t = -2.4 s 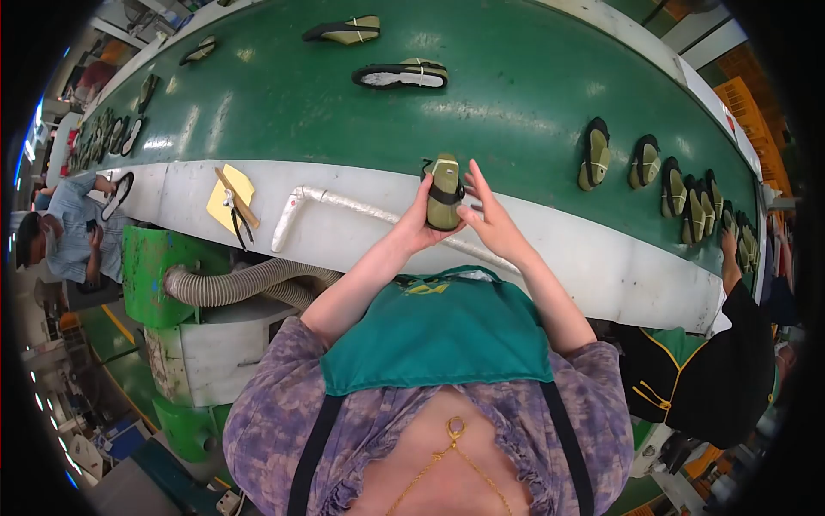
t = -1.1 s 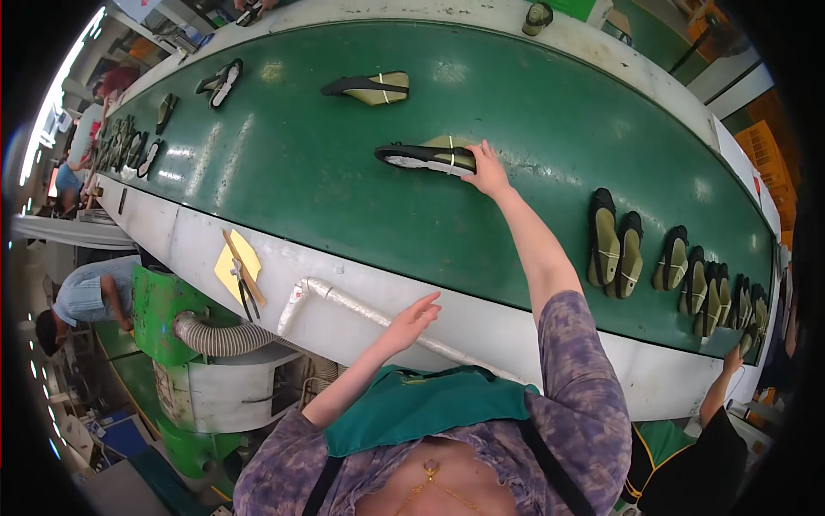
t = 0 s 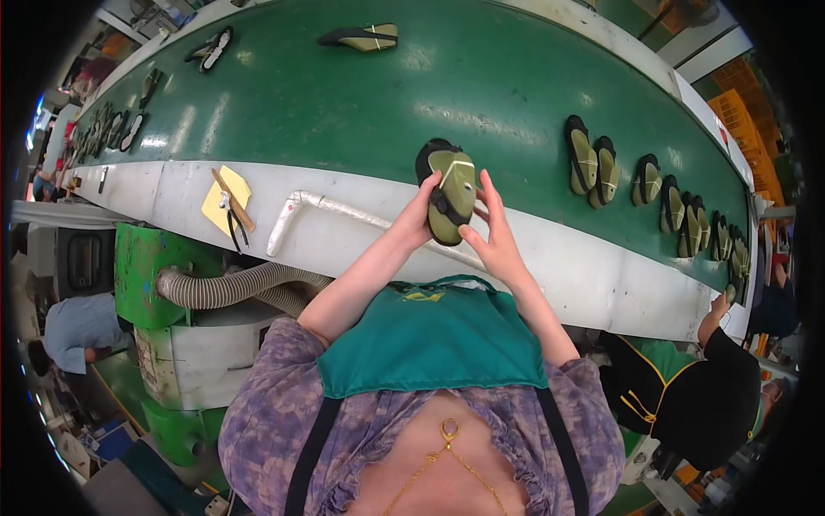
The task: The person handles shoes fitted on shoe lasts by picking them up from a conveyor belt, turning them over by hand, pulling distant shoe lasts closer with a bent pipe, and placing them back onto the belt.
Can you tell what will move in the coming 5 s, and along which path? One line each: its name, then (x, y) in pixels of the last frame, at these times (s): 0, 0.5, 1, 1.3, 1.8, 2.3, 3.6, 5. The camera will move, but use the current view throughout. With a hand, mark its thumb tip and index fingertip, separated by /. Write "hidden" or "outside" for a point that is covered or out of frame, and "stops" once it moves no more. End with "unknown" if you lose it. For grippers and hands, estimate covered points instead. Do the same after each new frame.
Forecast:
bent white pipe: (376, 219) (376, 219) (376, 219) (376, 219) (376, 219) (366, 204) (427, 131) (394, 121)
black shoe on green last: (447, 190) (463, 192) (464, 181) (511, 178) (553, 162) stops
black shoe on green last: (362, 37) (362, 37) (362, 37) (362, 37) (362, 37) (362, 37) (367, 110) (391, 116)
black shoe on green last: hidden hidden hidden (276, 64) (276, 64) (276, 64) (276, 64) (294, 112)
left hand: (439, 174)/(461, 177) (455, 223)/(454, 173) (449, 186)/(453, 176) (436, 193)/(441, 185) (415, 206)/(422, 199) (378, 196)/(388, 186) (370, 203)/(380, 196) (340, 184)/(351, 173)
right hand: (456, 232)/(485, 175) (449, 243)/(473, 189) (463, 233)/(479, 197) (520, 185)/(515, 183) (487, 279)/(487, 255) (478, 265)/(485, 254) (475, 254)/(485, 230) (453, 249)/(462, 214)

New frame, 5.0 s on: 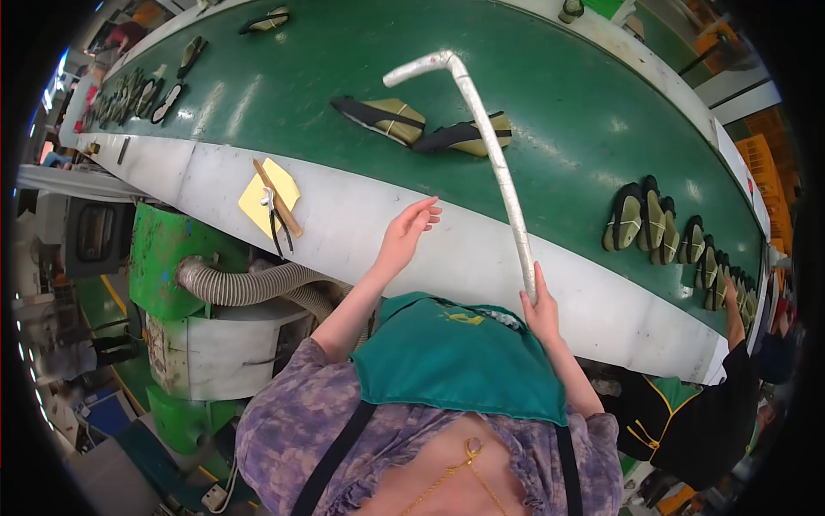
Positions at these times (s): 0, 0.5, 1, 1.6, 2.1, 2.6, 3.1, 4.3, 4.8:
bent white pipe: (496, 155) (434, 221) (448, 220) stops
black shoe on green last: (380, 119) (390, 112) (389, 116) (413, 138) (503, 203) (482, 209) (476, 213) (485, 231) (472, 234)
left hand: (425, 213)/(435, 201) (406, 168)/(407, 150) (412, 115)/(375, 129) (400, 150)/(415, 150) (488, 258)/(483, 198) (456, 214)/(482, 214) (443, 228)/(486, 227) (450, 240)/(491, 241) (453, 206)/(488, 225)
right hand: (522, 294)/(539, 261) (523, 318)/(519, 287) (542, 310)/(540, 286) (527, 275)/(535, 244) (503, 248)/(504, 218) (479, 285)/(504, 224) (490, 287)/(496, 236) (506, 275)/(503, 250) (486, 270)/(497, 228)

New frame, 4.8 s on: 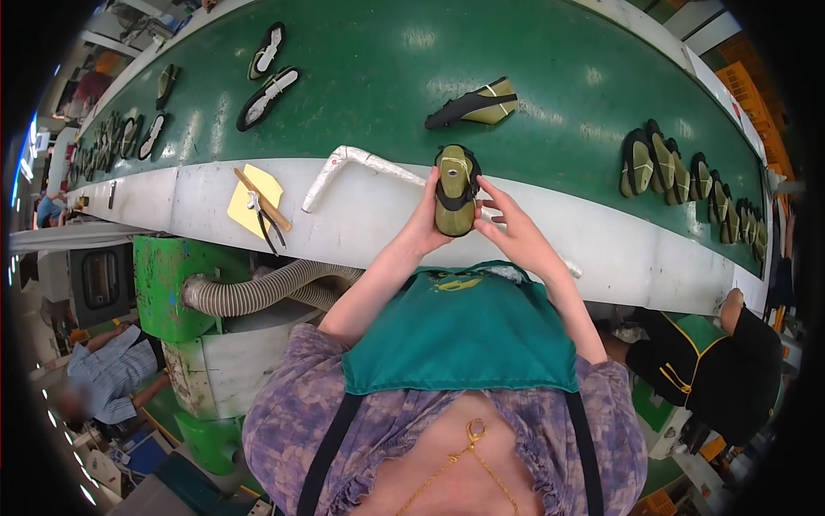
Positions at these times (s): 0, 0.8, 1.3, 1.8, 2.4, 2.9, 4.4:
black shoe on green last: (476, 104) (476, 104) (476, 104) (476, 104) (497, 101) (479, 155) (444, 187)
black shoe on green last: (455, 190) (457, 197) (458, 182) (593, 144) stops
left hand: (432, 166)/(474, 180) (438, 178)/(471, 186) (453, 181)/(460, 180) (463, 201)/(457, 178) (459, 133)/(459, 104) (431, 171)/(438, 167) (426, 165)/(459, 182)
right hand: (478, 225)/(482, 179) (469, 242)/(457, 205) (475, 223)/(482, 192) (588, 163)/(591, 158) (522, 215)/(533, 186) (521, 176)/(532, 130) (478, 224)/(471, 192)

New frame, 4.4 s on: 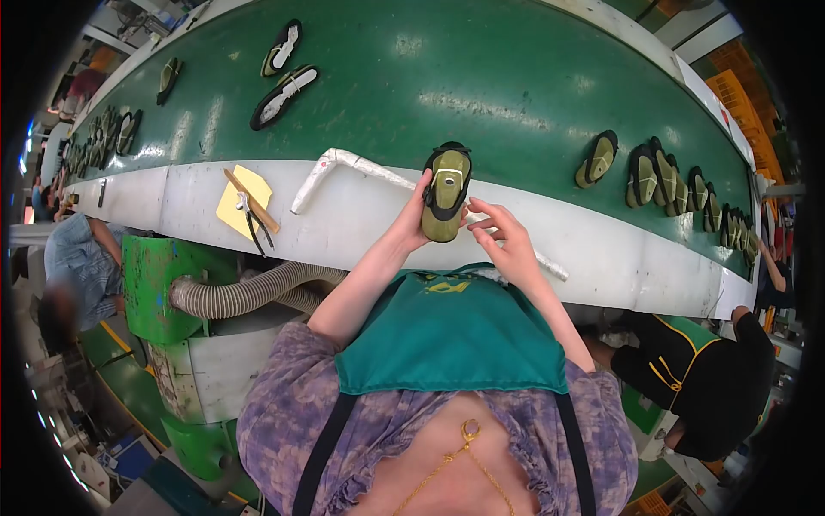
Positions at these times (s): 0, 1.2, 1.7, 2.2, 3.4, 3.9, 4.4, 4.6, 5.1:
black shoe on green last: (446, 192) (451, 181) (414, 184) (495, 178) (566, 155) stops
black shoe on green last: (284, 97) (284, 97) (284, 97) (284, 97) (310, 98) (424, 123) (465, 175) (456, 179) (450, 184)
left hand: (427, 169)/(460, 188) (447, 195)/(457, 191) (409, 177)/(450, 175) (458, 189)/(460, 178) (322, 112)/(307, 127) (404, 154)/(405, 135) (457, 218)/(464, 154) (454, 216)/(460, 161) (413, 190)/(443, 199)
right hand: (480, 233)/(474, 199) (467, 240)/(473, 197) (460, 236)/(459, 197) (508, 186)/(492, 186) (498, 230)/(496, 209) (461, 147)/(475, 119) (453, 200)/(485, 147) (446, 206)/(476, 152) (446, 208)/(469, 150)

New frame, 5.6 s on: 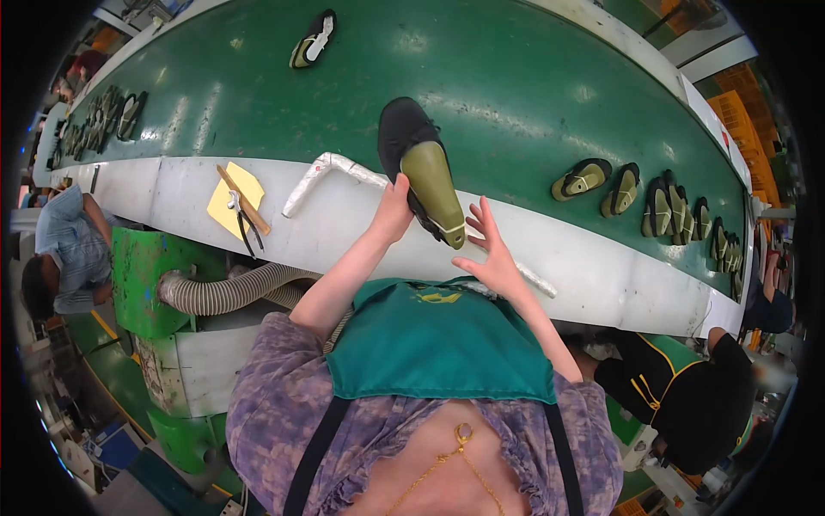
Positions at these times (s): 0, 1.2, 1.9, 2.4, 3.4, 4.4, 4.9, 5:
black shoe on green last: (421, 170) (562, 157) stops
black shoe on green last: (312, 39) (312, 39) (326, 36) (360, 85) (447, 198) (413, 200) (367, 194) (366, 191)
left hand: (400, 170)/(424, 165) (398, 149)/(393, 131) (323, 58)/(301, 53) (336, 103)/(346, 114) (428, 222)/(440, 210) (403, 193)/(426, 196) (364, 204)/(401, 190) (351, 199)/(384, 201)
right hand: (454, 263)/(485, 198) (542, 192)/(553, 176) (491, 260)/(497, 232) (493, 235)/(499, 214) (433, 220)/(466, 170) (444, 221)/(449, 194) (453, 233)/(453, 209) (443, 237)/(443, 210)

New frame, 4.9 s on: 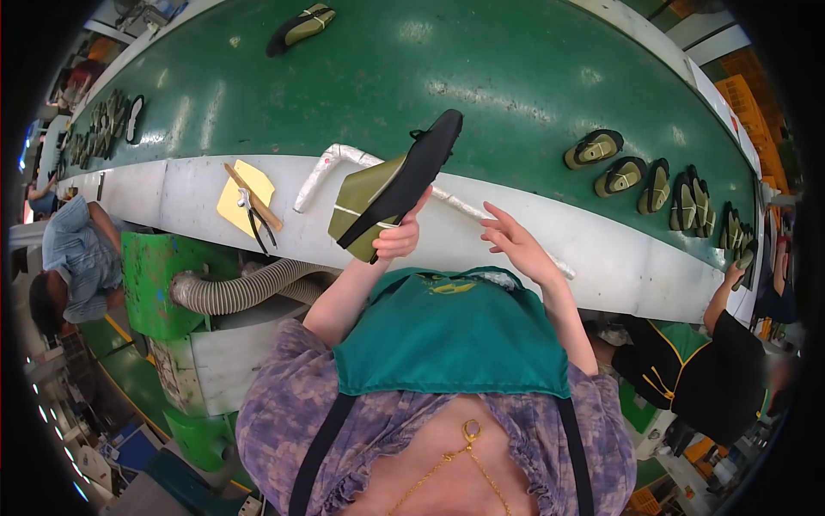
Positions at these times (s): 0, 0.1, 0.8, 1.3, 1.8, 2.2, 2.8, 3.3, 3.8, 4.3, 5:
bent white pipe: (441, 196) (441, 196) (441, 196) (417, 184) (394, 85) (379, 14) (424, 96) (440, 127) (455, 142) stops
black shoe on green last: (393, 188) (393, 186) (545, 148) (563, 116) stops
black shoe on green last: (300, 28) (300, 28) (300, 28) (300, 28) (300, 28) (300, 28) (319, 71) (350, 106) (362, 122) (442, 153) (416, 181)
left hand: (392, 201)/(433, 185) (378, 197)/(415, 198) (475, 193)/(478, 179) (384, 192)/(382, 178) (360, 202)/(335, 179) (362, 208)/(334, 180) (360, 198)/(333, 174) (331, 86)/(311, 125) (324, 110)/(337, 112) (402, 117)/(429, 111) (369, 166)/(442, 154)
right hand: (490, 231)/(487, 204) (480, 236)/(477, 205) (563, 165)/(553, 155) (533, 268)/(542, 250) (488, 190)/(495, 194) (414, 57)/(421, 60) (496, 199)/(502, 192) (500, 259)/(508, 245) (514, 229)/(519, 207) (488, 174)/(456, 176) (442, 252)/(444, 219)

